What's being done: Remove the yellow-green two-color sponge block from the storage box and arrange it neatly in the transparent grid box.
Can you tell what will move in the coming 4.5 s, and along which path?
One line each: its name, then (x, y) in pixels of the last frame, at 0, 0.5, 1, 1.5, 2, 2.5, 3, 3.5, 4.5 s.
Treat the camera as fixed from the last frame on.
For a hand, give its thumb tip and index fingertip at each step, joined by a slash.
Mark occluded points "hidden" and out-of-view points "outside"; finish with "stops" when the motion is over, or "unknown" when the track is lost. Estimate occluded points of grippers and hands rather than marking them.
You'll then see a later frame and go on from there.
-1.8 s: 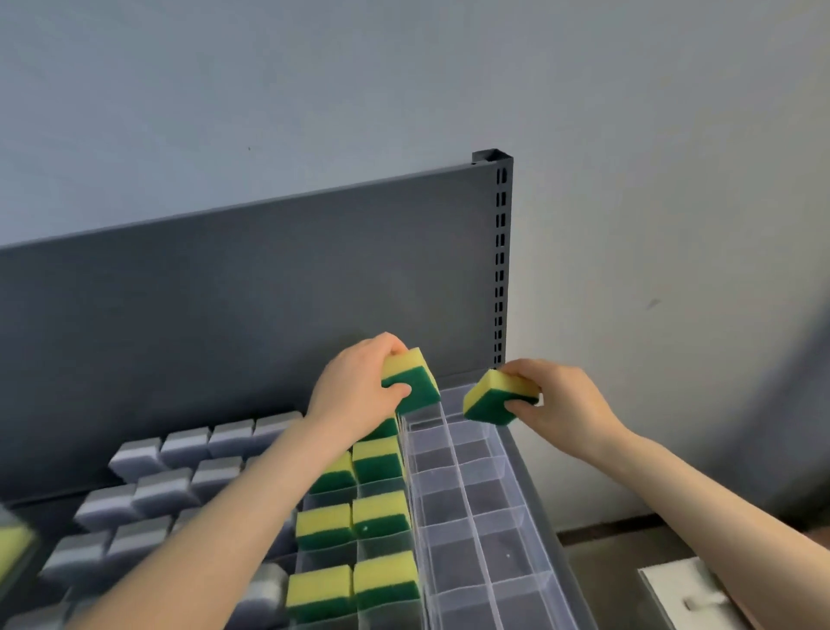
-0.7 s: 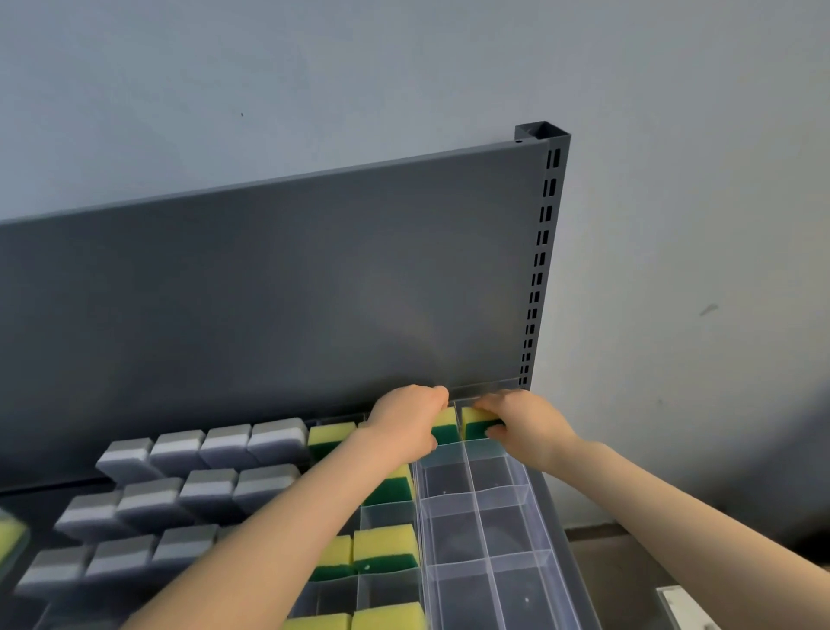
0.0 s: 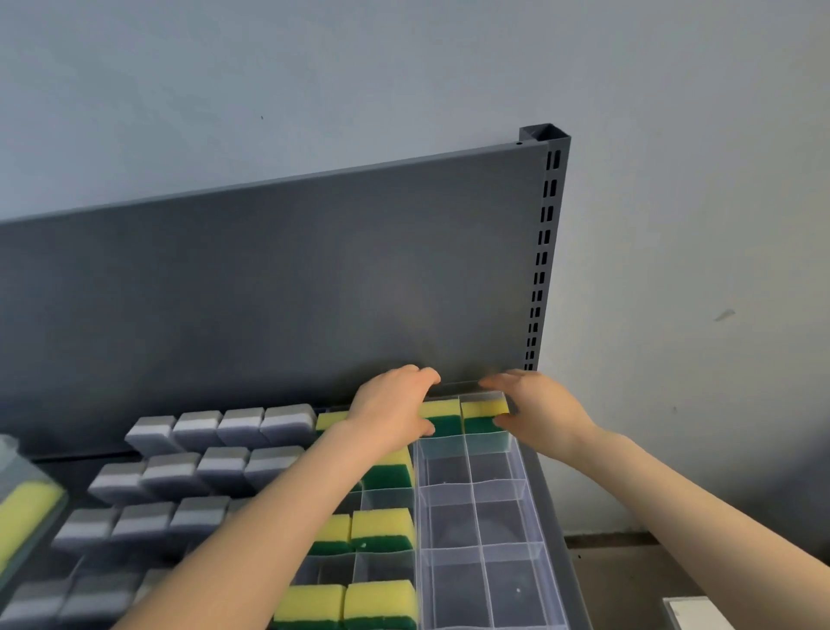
left hand: (436, 420)/(441, 370) (274, 468)/(277, 446) outside outside outside outside outside outside outside
right hand: (497, 412)/(478, 375) (413, 446)/(400, 412) (118, 586)/(115, 529) outside outside outside outside outside outside

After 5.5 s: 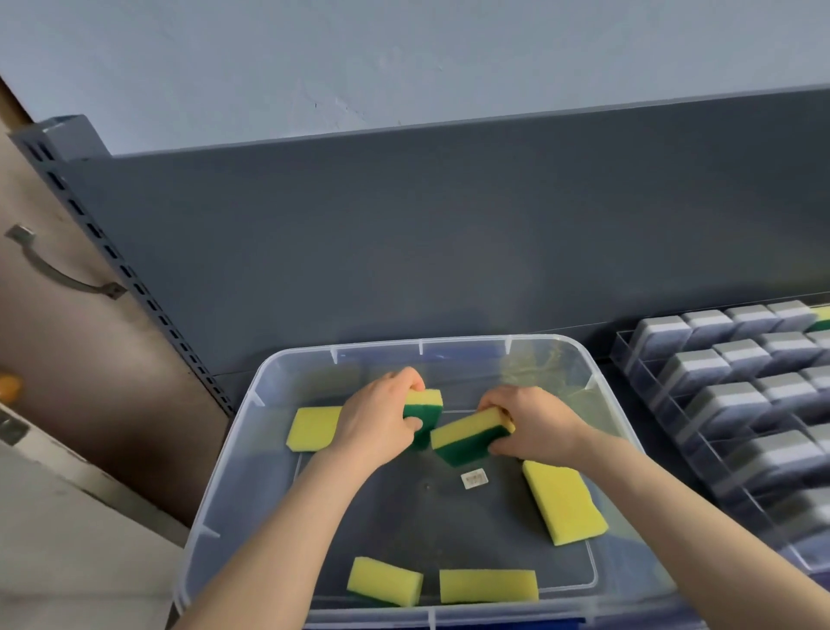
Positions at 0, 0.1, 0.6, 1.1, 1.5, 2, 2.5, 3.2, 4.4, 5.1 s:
yellow-green sponge: (419, 416) (424, 412) (449, 387) outside outside outside outside outside outside outside
yellow-green sponge: (471, 436) (474, 430) (540, 412) outside outside outside outside outside outside outside
left hand: (416, 411)/(418, 386) (419, 407)/(421, 380) (450, 384)/(455, 349) (803, 379)/outside outside outside outside outside outside outside
right hand: (491, 444)/(481, 414) (494, 436)/(484, 406) (558, 425)/(553, 388) outside outside outside outside outside outside outside

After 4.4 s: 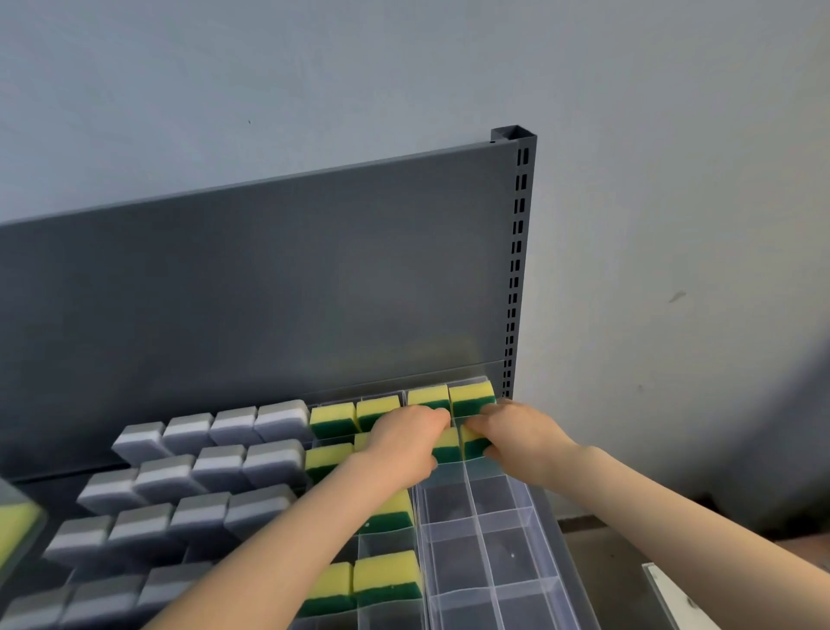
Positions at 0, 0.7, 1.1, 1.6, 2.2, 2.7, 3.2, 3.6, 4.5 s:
left hand: (432, 454)/(443, 420) (374, 448)/(368, 412) (107, 557)/(98, 530) outside outside outside outside outside outside
right hand: (487, 442)/(469, 432) (444, 432)/(422, 389) (290, 497)/(273, 458) outside outside outside outside outside outside

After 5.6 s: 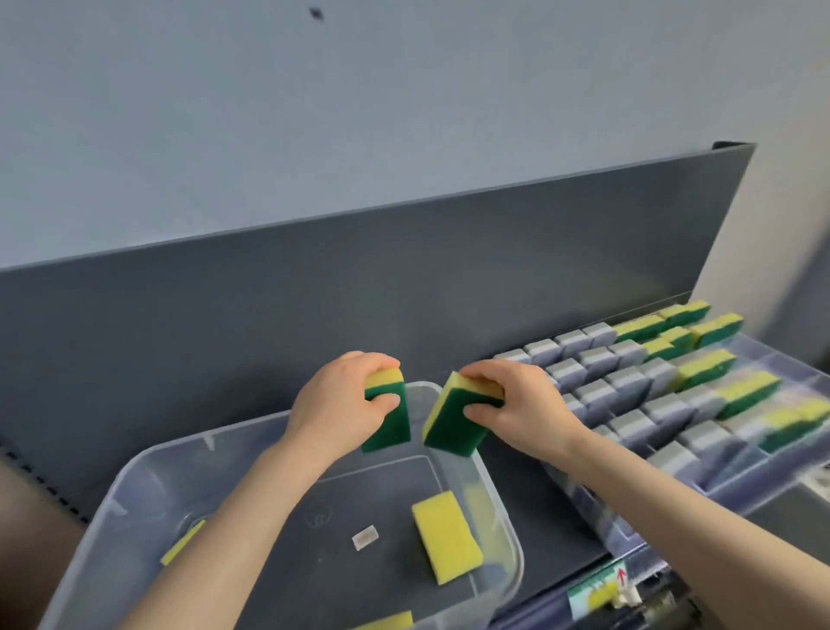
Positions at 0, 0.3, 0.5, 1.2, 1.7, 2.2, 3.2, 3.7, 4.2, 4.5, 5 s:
yellow-green sponge: (385, 409) (522, 381) (636, 390) (809, 372) (780, 304) (761, 300) (765, 338) (758, 346) (779, 337) stops
yellow-green sponge: (460, 414) (603, 384) (713, 396) outside outside (812, 309) (778, 332) (769, 342) (781, 338) stops
left hand: (391, 390)/(397, 358) (529, 358)/(535, 322) (644, 370)/(651, 333) (810, 363)/(809, 332) (782, 301)/(783, 280) (755, 298)/(752, 280) (762, 340)/(746, 323) (755, 354)/(740, 334) (770, 339)/(743, 312) (733, 325)/(708, 308) (675, 391)/(648, 384)
right hand: (465, 407)/(459, 373) (615, 374)/(605, 336) (730, 384)/(712, 343) outside outside (823, 307)/(807, 284) (780, 333)/(756, 322) (775, 345)/(753, 344) (779, 332)/(748, 313) (767, 316)/(736, 298) (724, 358)/(687, 338)

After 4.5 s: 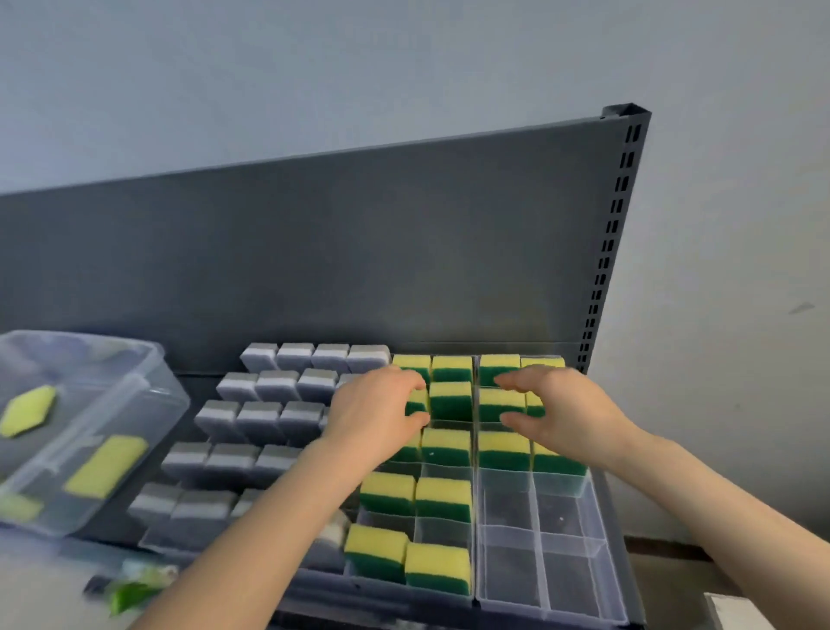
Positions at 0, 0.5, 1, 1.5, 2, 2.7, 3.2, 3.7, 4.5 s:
yellow-green sponge: (27, 410) (27, 410) (27, 410) (27, 410) (27, 410) (31, 420) (46, 401) (62, 396) (53, 394)
yellow-green sponge: (105, 466) (105, 466) (105, 466) (105, 466) (105, 466) (102, 479) (54, 389) (69, 426) (94, 423)
left hand: (433, 405)/(432, 372) (193, 443)/(192, 424) outside outside outside (13, 435)/(24, 403) (24, 405)/(40, 383) (43, 386)/(66, 367) (35, 388)/(42, 374)
right hand: (500, 413)/(491, 372) (297, 435)/(291, 395) (58, 469)/(58, 436) (8, 431)/(5, 405) (42, 428)/(38, 408) (92, 464)/(107, 449) (52, 392)/(58, 380) (75, 415)/(65, 396) (83, 407)/(96, 390)

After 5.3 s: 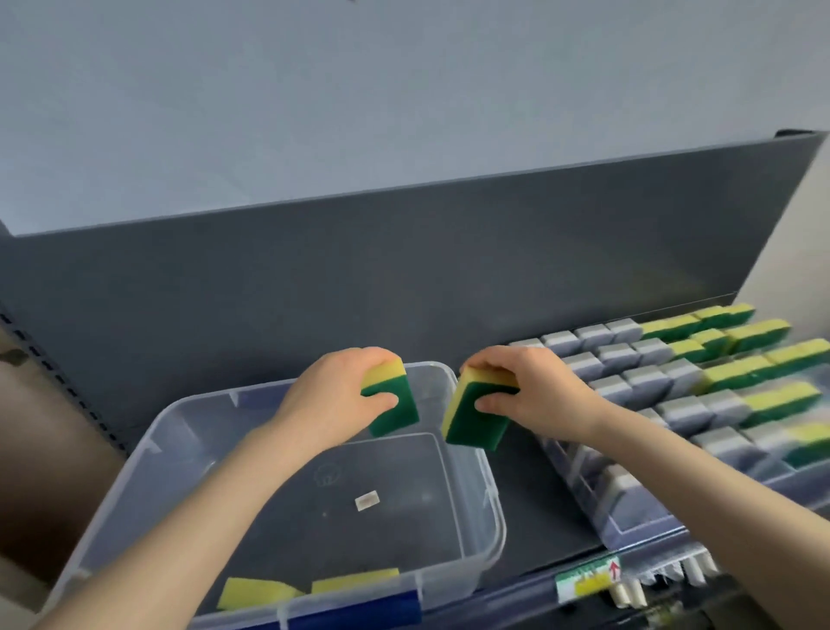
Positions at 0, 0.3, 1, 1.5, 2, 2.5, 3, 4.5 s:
yellow-green sponge: (390, 397) (529, 379) (758, 375) (785, 322) (827, 298) outside outside (827, 390)
yellow-green sponge: (479, 408) (625, 394) outside outside outside outside outside outside
left hand: (390, 391)/(398, 360) (528, 372)/(535, 333) (763, 373)/(755, 335) (791, 317)/(792, 292) outside/(827, 270) outside outside outside/(806, 369)
right hand: (475, 402)/(462, 367) (621, 385)/(606, 344) outside outside outside outside outside outside

